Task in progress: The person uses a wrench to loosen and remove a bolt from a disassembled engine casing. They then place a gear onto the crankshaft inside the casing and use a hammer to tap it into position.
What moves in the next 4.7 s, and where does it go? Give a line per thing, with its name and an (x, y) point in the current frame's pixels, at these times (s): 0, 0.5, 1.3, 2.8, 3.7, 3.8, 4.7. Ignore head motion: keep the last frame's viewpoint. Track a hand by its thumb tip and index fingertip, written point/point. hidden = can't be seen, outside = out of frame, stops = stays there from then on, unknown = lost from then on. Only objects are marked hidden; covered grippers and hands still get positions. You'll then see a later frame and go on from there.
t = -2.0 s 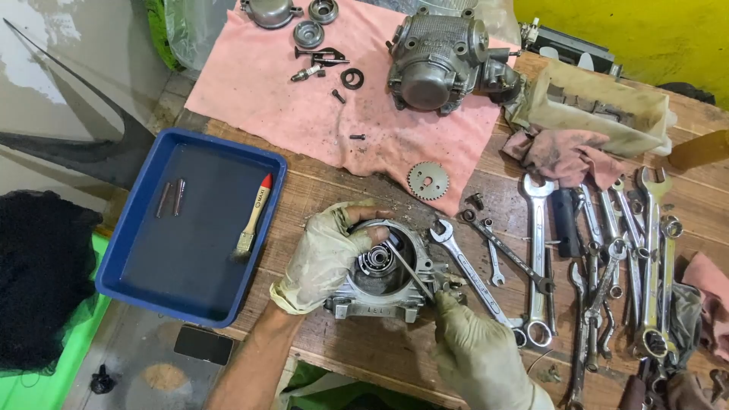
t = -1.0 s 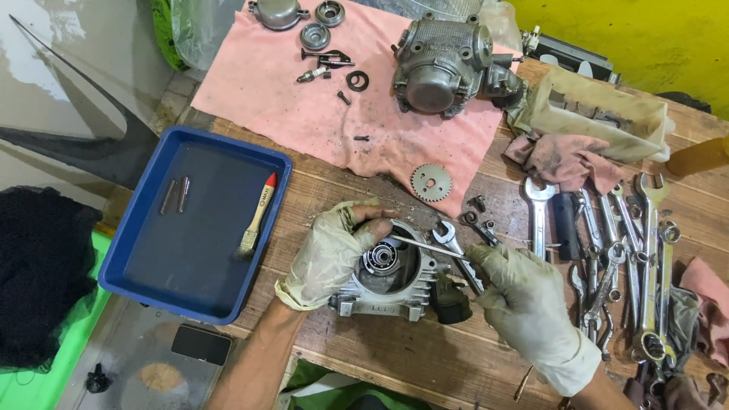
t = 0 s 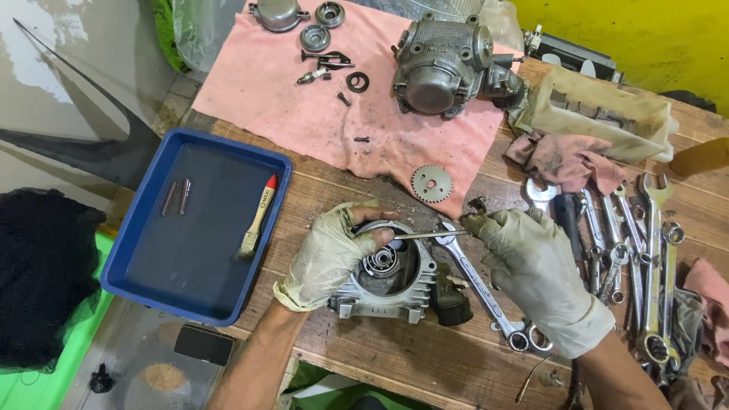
flat screwdriver with dark handle: (456, 232) (453, 227) (427, 293) (456, 245) (457, 231) (456, 232) (439, 279)
right hand: (489, 256)/(484, 237) (489, 250)/(482, 228) (446, 335)/(437, 292) (504, 267)/(472, 236) (495, 251)/(486, 237) (491, 259)/(484, 238) (474, 326)/(452, 276)

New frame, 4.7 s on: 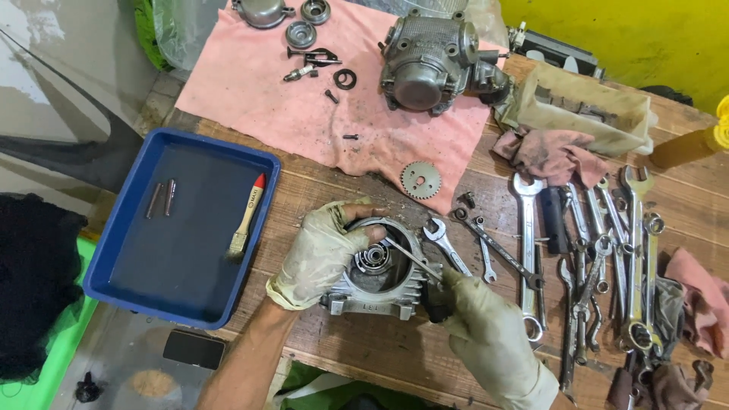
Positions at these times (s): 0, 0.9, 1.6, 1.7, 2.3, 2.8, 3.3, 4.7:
flat screwdriver with dark handle: (433, 274) (447, 243) (444, 221) (442, 215) (443, 211) (442, 210) (442, 222) (438, 264)
right hand: (467, 320)/(446, 271) (497, 272)/(457, 235) (489, 235)/(478, 226) (485, 231)/(480, 216) (480, 226)/(471, 211) (481, 216)/(472, 209) (479, 242)/(474, 228) (476, 306)/(454, 265)

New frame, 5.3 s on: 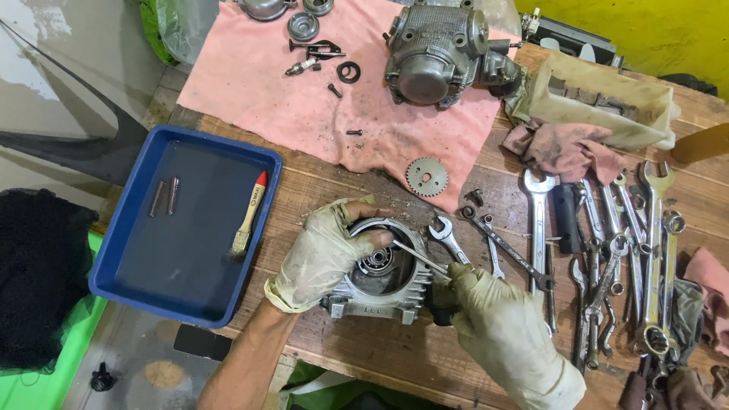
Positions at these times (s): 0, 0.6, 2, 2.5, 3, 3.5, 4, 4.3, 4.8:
flat screwdriver with dark handle: (440, 269) (440, 280) (425, 296) (432, 289) (446, 285) (445, 279) (456, 253) stops
left hand: (389, 237)/(384, 213) (385, 236)/(383, 212) (387, 236)/(389, 212) (374, 220)/(377, 204) (375, 221)/(387, 212) (383, 231)/(390, 216) (394, 237)/(396, 218) (389, 231)/(395, 218) (388, 235)/(390, 216)
right hand: (475, 313)/(453, 267) (478, 328)/(450, 280) (441, 331)/(432, 297) (454, 318)/(434, 292) (468, 318)/(456, 327) (477, 314)/(458, 306) (502, 298)/(465, 257) (506, 283)/(470, 248) (502, 276)/(471, 246)

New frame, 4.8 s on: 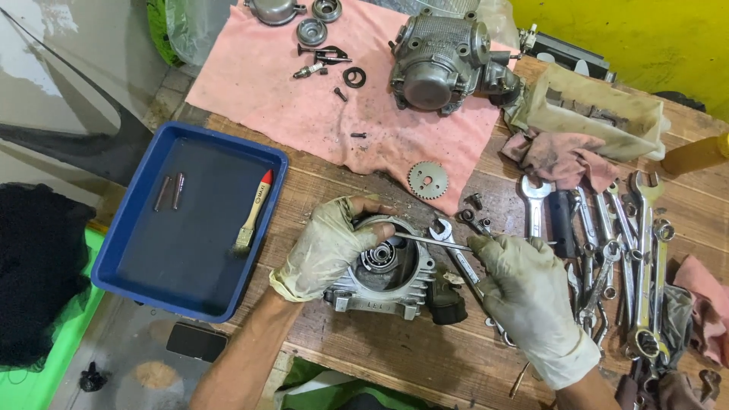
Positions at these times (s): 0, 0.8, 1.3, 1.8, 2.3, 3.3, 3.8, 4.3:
flat screwdriver with dark handle: (458, 247) (428, 287) (430, 285) (426, 291) (421, 290) (454, 289) (459, 297) (474, 304)
left hand: (393, 231)/(395, 213) (390, 231)/(393, 213) (391, 228)/(395, 212) (391, 232)/(387, 209) (391, 230)/(387, 209) (385, 271)/(393, 208) (375, 272)/(403, 209) (377, 261)/(398, 204)
right hand: (500, 275)/(472, 245) (450, 338)/(439, 290) (464, 334)/(436, 288) (448, 326)/(433, 293) (445, 340)/(430, 296) (460, 312)/(455, 337) (465, 320)/(450, 319) (477, 329)/(478, 317)

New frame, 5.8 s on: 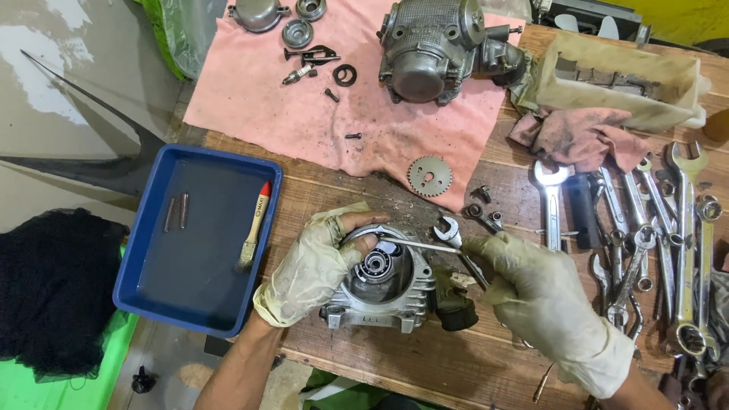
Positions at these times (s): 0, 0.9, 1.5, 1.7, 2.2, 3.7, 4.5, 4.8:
flat screwdriver with dark handle: (451, 249) (452, 237) (450, 253) (449, 245) (446, 231) (427, 198) (452, 246) (445, 255)
right hand: (514, 279)/(463, 246) (510, 246)/(473, 247) (487, 274)/(470, 256) (472, 257)/(461, 246) (497, 245)/(469, 232) (457, 196)/(435, 186) (467, 256)/(465, 250) (459, 269)/(463, 267)

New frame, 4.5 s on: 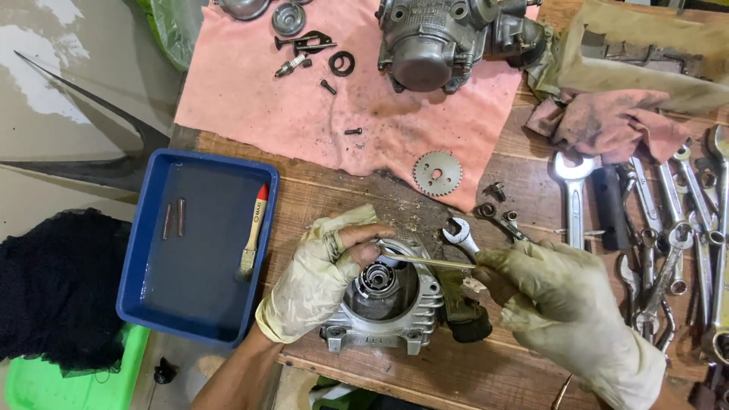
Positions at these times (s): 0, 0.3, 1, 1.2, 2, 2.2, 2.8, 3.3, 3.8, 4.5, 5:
flat screwdriver with dark handle: (461, 265) (454, 272) (449, 278) (452, 274) (444, 227) (445, 231) (453, 240) (475, 248) (444, 298) (430, 316) (440, 297)
left hand: (375, 249)/(390, 232) (378, 252)/(390, 232) (382, 253)/(390, 234) (380, 255)/(390, 234) (374, 252)/(386, 233) (376, 251)/(376, 217) (378, 248)/(378, 216) (375, 247)/(389, 233) stops
right hand: (479, 277)/(477, 270) (470, 289)/(474, 286) (493, 317)/(463, 279) (492, 303)/(468, 275) (493, 201)/(470, 204) (478, 202)/(463, 217) (494, 234)/(475, 233) (530, 246)/(500, 253) (456, 321)/(452, 297) (442, 335)/(440, 331) (458, 338)/(456, 314)

